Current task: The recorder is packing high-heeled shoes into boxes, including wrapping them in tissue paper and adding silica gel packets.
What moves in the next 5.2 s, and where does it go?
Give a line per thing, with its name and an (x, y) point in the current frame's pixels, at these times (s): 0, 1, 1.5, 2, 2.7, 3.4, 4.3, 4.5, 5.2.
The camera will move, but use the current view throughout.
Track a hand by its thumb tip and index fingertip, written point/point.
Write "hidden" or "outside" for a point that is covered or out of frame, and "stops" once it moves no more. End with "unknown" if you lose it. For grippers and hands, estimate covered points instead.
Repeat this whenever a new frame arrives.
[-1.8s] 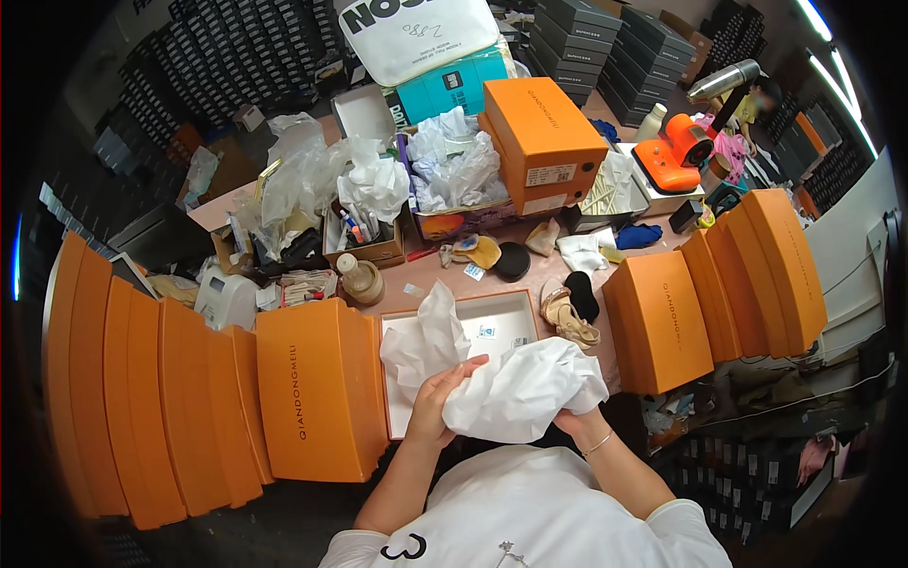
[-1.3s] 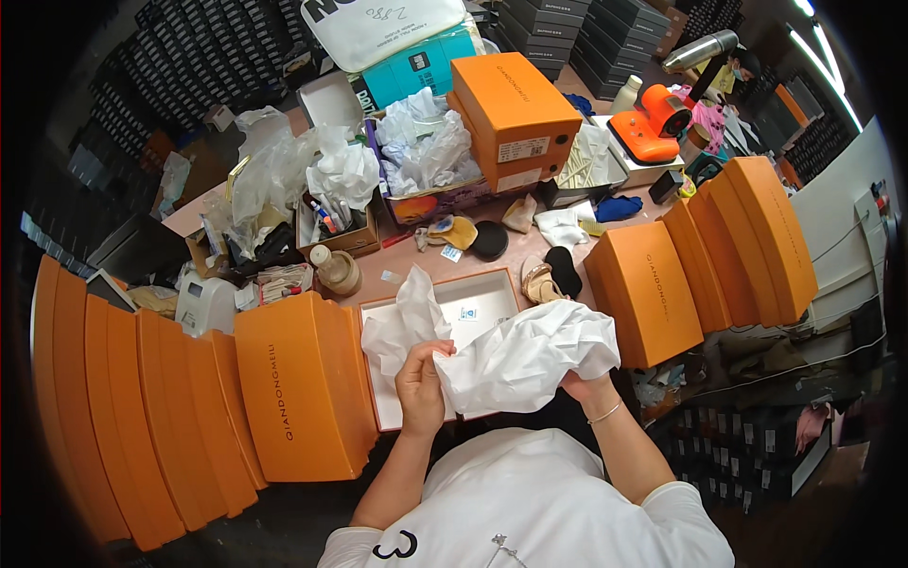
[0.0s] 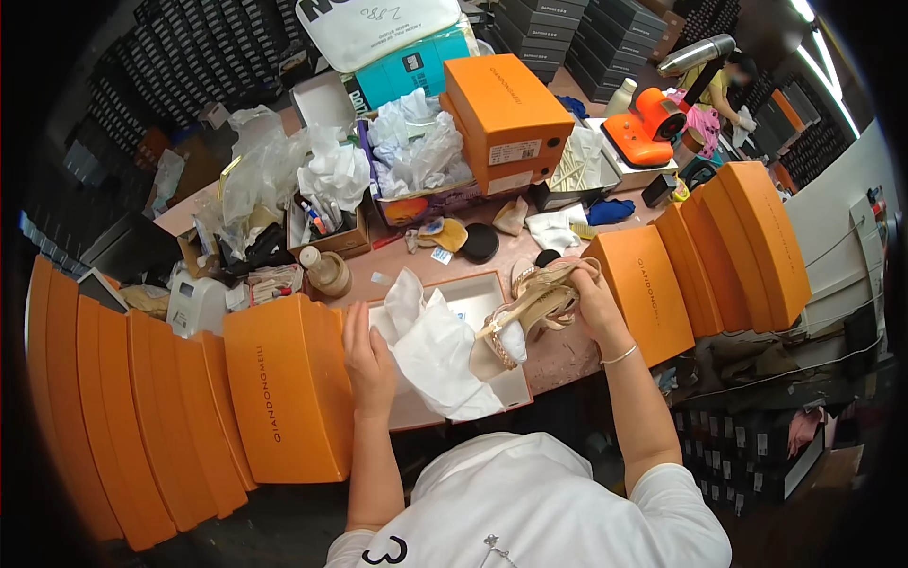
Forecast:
beige high-heeled sandal: (528, 312) (490, 362) (444, 341) (484, 369) (435, 376) (440, 362) (407, 362) (396, 344) (396, 344)
beige high-heeled sandal: (536, 294) (536, 294) (536, 294) (536, 294) (536, 294) (519, 341) (497, 350) (478, 352) (466, 389)
left hand: (387, 330)/(376, 314) (448, 374)/(474, 355) (425, 365)/(454, 347) (442, 358)/(466, 348) (415, 356)/(429, 343) (415, 339)/(456, 333) (391, 349)/(397, 339) (395, 364)/(409, 342) (443, 345)/(473, 340)
right hand: (570, 269)/(554, 265) (495, 297)/(479, 308) (439, 405)/(438, 373) (508, 334)/(469, 342) (485, 357)/(479, 351) (566, 375)/(526, 358) (538, 381)/(506, 361) (516, 389)/(481, 375) (543, 268)/(543, 267)

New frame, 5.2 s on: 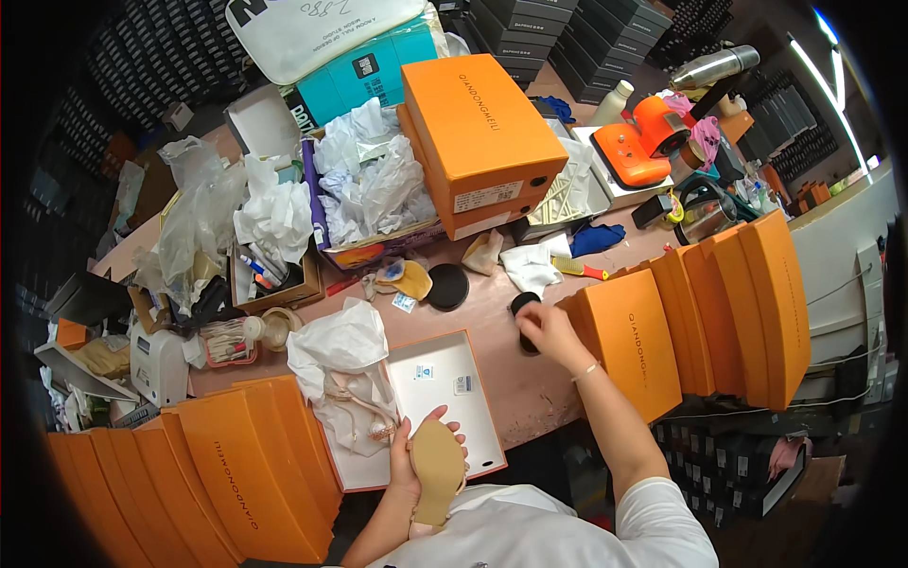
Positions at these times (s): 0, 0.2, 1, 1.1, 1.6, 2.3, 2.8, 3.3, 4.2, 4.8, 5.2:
beige high-heeled sandal: (436, 473) (434, 474) (420, 493) (420, 496) (417, 492) (404, 526) (394, 506) (398, 502) (382, 526) (426, 533) (430, 532)
small folded wiping cloth: (482, 253) (482, 253) (485, 248) (490, 251) (449, 401) (430, 465) (345, 418) (260, 333) (265, 332) (436, 498) (450, 551)
left hand: (410, 419)/(443, 409) (411, 424)/(438, 415) (390, 453)/(416, 439) (393, 456)/(416, 442) (389, 444)/(416, 423) (367, 485)/(408, 452) (362, 470)/(390, 446) (372, 468)/(400, 449) (348, 495)/(372, 462) (406, 498)/(435, 464) (409, 500)/(439, 468)
right hand: (521, 322)/(522, 319) (515, 263)/(516, 260) (482, 262)/(474, 249) (487, 266)/(478, 253) (454, 388)/(454, 370) (441, 464)/(453, 454) (366, 418)/(335, 400) (287, 332)/(250, 317) (286, 333)/(255, 310) (454, 493)/(445, 491) (466, 545)/(461, 543)

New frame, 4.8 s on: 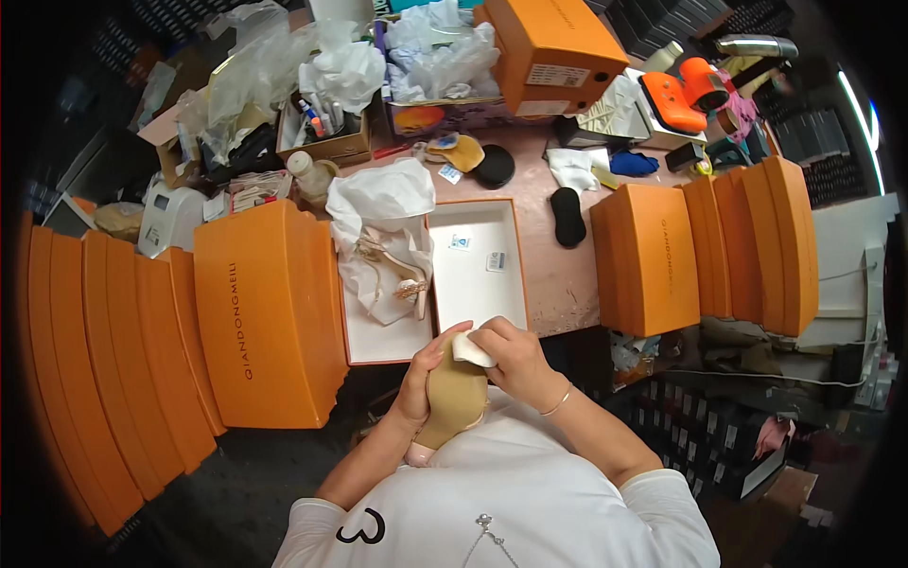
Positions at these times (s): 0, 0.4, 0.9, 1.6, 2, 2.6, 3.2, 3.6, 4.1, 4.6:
beige high-heeled sandal: (453, 398) (474, 396) (457, 379) (438, 391) (458, 395) (460, 404) (451, 389) (463, 389) (446, 358) (484, 291)
small folded wiping cloth: (472, 351) (475, 417) (440, 412) (425, 389) (464, 357) (431, 351) (478, 401) (469, 335) (439, 371) (541, 284)
left hand: (439, 349)/(469, 324) (443, 350)/(474, 326) (388, 337)/(464, 331) (379, 336)/(450, 324) (400, 334)/(465, 330) (391, 334)/(457, 324) (402, 326)/(459, 315) (436, 334)/(474, 322) (415, 302)/(445, 295) (415, 254)/(405, 245)
right hand: (487, 357)/(481, 348) (493, 419)/(490, 413) (470, 417)/(461, 409) (443, 389)/(443, 379) (476, 387)/(477, 378) (447, 353)/(444, 338) (492, 393)/(486, 384) (479, 342)/(483, 331) (464, 380)/(454, 369) (529, 285)/(534, 284)

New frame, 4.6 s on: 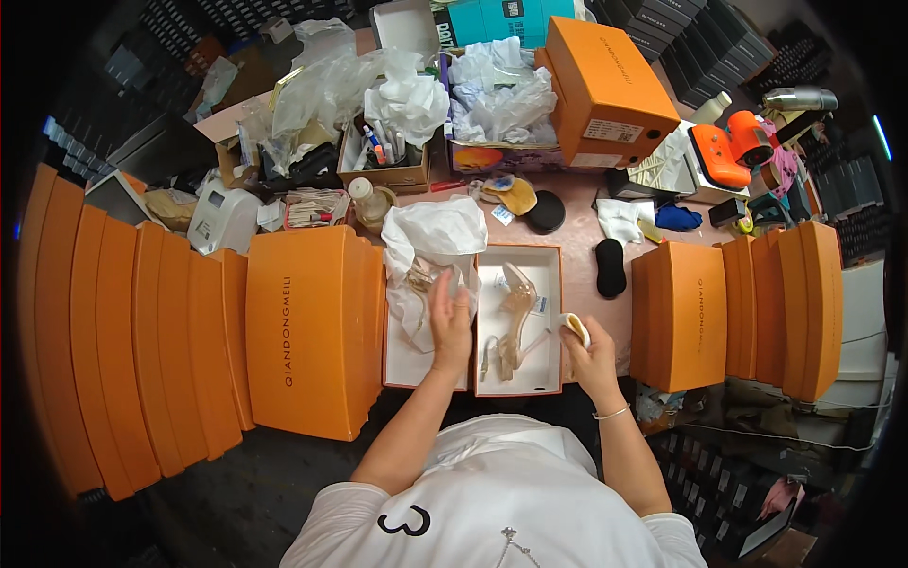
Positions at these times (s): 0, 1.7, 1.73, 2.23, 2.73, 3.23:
beige high-heeled sandal: (424, 281) (470, 326) (470, 330) (453, 335) (465, 354) (426, 318)
white tissue wrapping sheet: (414, 305) (414, 305) (414, 305) (414, 305) (414, 305) (497, 285)
small folded wiping cloth: (575, 331) (532, 354) (538, 352) (459, 388) (477, 344) (600, 290)
left hand: (458, 290)/(448, 279) (445, 301)/(486, 284) (446, 302)/(487, 288) (433, 314)/(469, 311) (447, 322)/(479, 319) (430, 305)/(422, 288)
right hand: (562, 331)/(567, 330) (515, 363)/(515, 354) (522, 365)/(522, 354) (474, 386)/(476, 381) (484, 376)/(485, 364) (550, 297)/(566, 277)

